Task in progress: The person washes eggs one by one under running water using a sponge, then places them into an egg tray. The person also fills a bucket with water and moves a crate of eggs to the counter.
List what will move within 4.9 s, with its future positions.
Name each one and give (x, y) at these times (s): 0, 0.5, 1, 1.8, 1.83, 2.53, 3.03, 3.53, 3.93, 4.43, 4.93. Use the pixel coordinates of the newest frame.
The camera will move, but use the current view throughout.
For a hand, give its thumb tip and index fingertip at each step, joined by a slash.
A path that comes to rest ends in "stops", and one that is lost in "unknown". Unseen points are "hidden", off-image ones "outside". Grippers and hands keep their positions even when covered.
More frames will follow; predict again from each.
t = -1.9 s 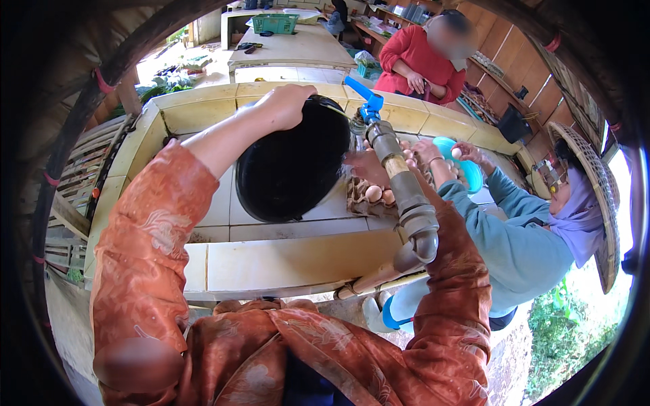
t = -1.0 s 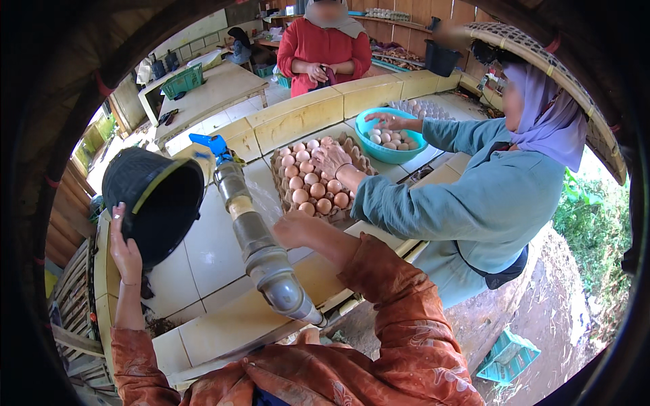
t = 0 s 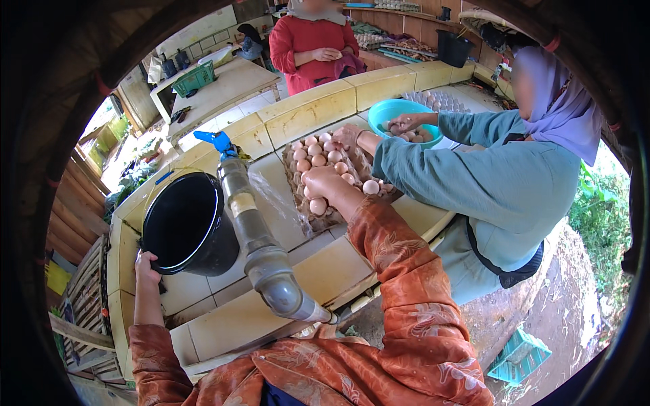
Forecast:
orange mesh sponge: hidden hidden hidden (141, 265) (141, 265) (141, 265) (141, 265) (141, 265) (148, 263) (110, 251) (150, 181)
left hand: (153, 257)/(150, 244) (156, 258)/(152, 244) (155, 253)/(149, 242) (129, 269)/(123, 256) (130, 267)/(126, 255) (218, 151)/(208, 128) (146, 221)/(132, 188) (128, 316)/(114, 301) (155, 363)/(145, 353) (153, 365)/(146, 358) (143, 350)/(143, 346)
right hand: (310, 194)/(313, 189) (309, 179)/(312, 179) (303, 188)/(307, 178) (207, 145)/(229, 149) (206, 145)/(228, 150) (215, 82)/(212, 71) outside/(168, 5) (107, 200)/(108, 200) (147, 256)/(148, 252) (102, 232)/(106, 230) (122, 112)/(128, 120)

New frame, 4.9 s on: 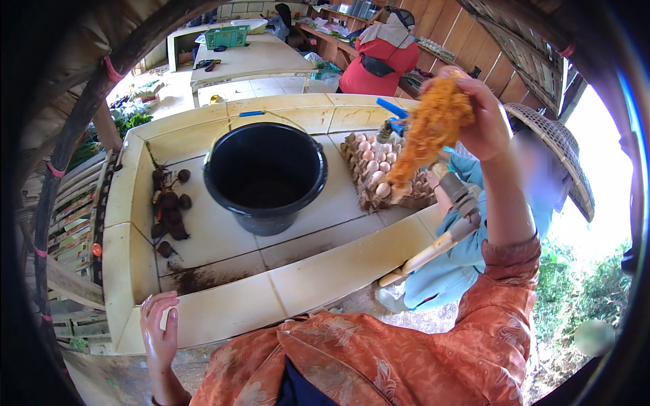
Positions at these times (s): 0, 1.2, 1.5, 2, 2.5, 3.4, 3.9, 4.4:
orange mesh sponge: (432, 124) (345, 206) (357, 217) (357, 217) (357, 217) (357, 217) (360, 221) (380, 206)
left hand: (173, 312)/(175, 305) (341, 227)/(342, 223) (339, 199)/(335, 193) (342, 177)/(340, 173) (328, 169)/(329, 170) (331, 170)/(330, 170) (360, 218)/(363, 216) (374, 190)/(376, 181)
right hand: (457, 77)/(438, 76) (349, 189)/(344, 192) (355, 198)/(352, 200) (350, 181)/(349, 181) (336, 196)/(328, 192) (357, 201)/(347, 199) (360, 210)/(352, 185) (384, 209)/(374, 204)

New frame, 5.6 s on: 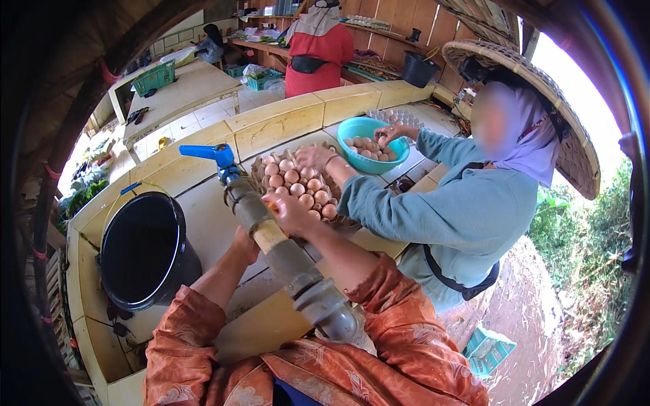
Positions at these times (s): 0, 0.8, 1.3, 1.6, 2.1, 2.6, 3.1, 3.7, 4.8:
orange mesh sponge: (272, 206) hidden hidden (244, 222) (262, 215) (246, 220) (261, 220) (257, 237) (278, 232)
right hand: (261, 215)/(261, 202) (247, 219)/(249, 210) (257, 210)/(254, 218) (254, 209)/(252, 208) (258, 210)/(259, 209) (256, 220)/(257, 212) (259, 210)/(258, 215) (255, 229)/(257, 224) (266, 207)/(262, 212)

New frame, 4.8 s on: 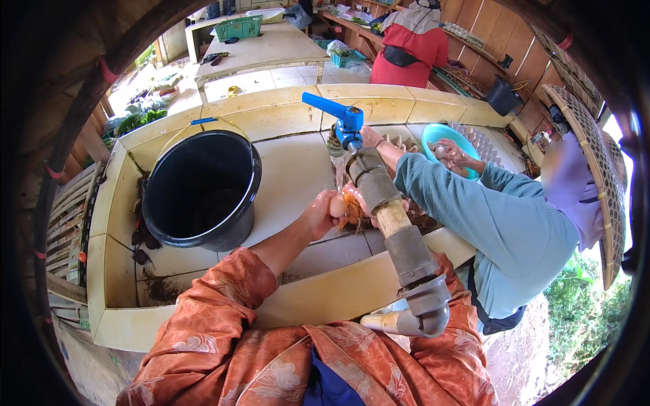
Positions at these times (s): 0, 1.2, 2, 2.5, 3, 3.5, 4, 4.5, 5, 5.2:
orange mesh sponge: (351, 210) (342, 197) (335, 185) (324, 197) (329, 189) (347, 200) (350, 200) (327, 200) (329, 187) (352, 205)
right hand: (344, 182)/(337, 186) (340, 184)/(339, 180) (338, 183)/(338, 177) (331, 188)/(330, 183) (329, 193)/(329, 187) (344, 179)/(336, 181) (342, 185)/(339, 182) (330, 193)/(330, 186) (334, 196)/(334, 193) (352, 190)/(355, 182)

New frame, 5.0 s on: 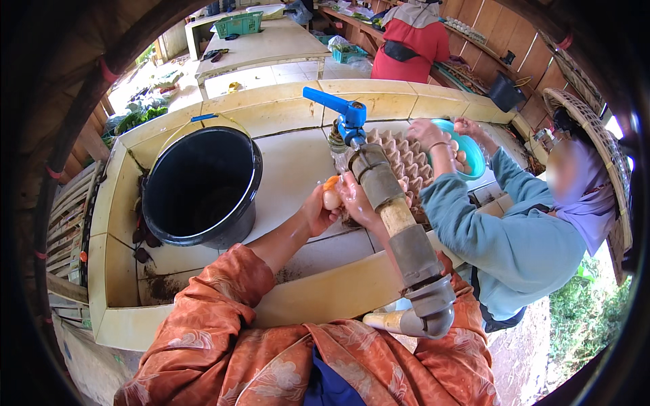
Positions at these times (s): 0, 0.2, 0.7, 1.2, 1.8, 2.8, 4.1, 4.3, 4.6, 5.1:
orange mesh sponge: (331, 184) (354, 202) (361, 219) (380, 210) hidden hidden (351, 194) (330, 200) (337, 188) (330, 193)
brown egg: (331, 199) (337, 206) hidden hidden (199, 220) stops
brown egg: hidden hidden hidden (370, 205) (357, 198) hidden (339, 202) (329, 212) (330, 211) (331, 208)
left hand: (328, 184)/(342, 191) (336, 188)/(349, 197) (324, 254)/(323, 243) (211, 214)/(212, 212) (216, 197)/(222, 187) (330, 190)/(346, 196) (331, 188)/(342, 196) (327, 186)/(340, 188) (324, 184)/(345, 190) (322, 183)/(342, 190)
right hand: (336, 192)/(335, 189) (354, 186)/(357, 179) (356, 209)/(354, 201) (376, 194)/(375, 190) (363, 197)/(358, 191) (341, 182)/(335, 184) (339, 189)/(336, 188) (329, 194)/(330, 186) (331, 196)/(334, 182) (336, 187)/(332, 182)

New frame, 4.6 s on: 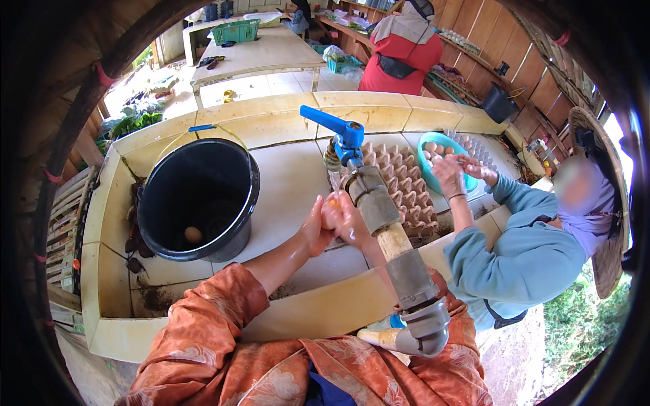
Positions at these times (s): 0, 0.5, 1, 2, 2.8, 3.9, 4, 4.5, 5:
orange mesh sponge: (332, 203) (325, 208) (344, 219) (326, 211) (326, 208) (341, 226) (343, 224) hidden hidden
left hand: (319, 198)/(339, 204) (316, 197)/(337, 204) (321, 198)/(338, 205) (322, 203)/(337, 204) (321, 202)/(335, 210) (325, 206)/(336, 213) (324, 205)/(336, 213) (319, 200)/(331, 207) (335, 208)/(333, 205)
right hand: (326, 210)/(329, 196) (331, 202)/(327, 197) (337, 199)/(339, 193) (327, 205)/(325, 197) (331, 206)/(329, 200) (330, 205)/(328, 200) (334, 208)/(333, 202) (340, 207)/(339, 207) (322, 243)/(326, 237)

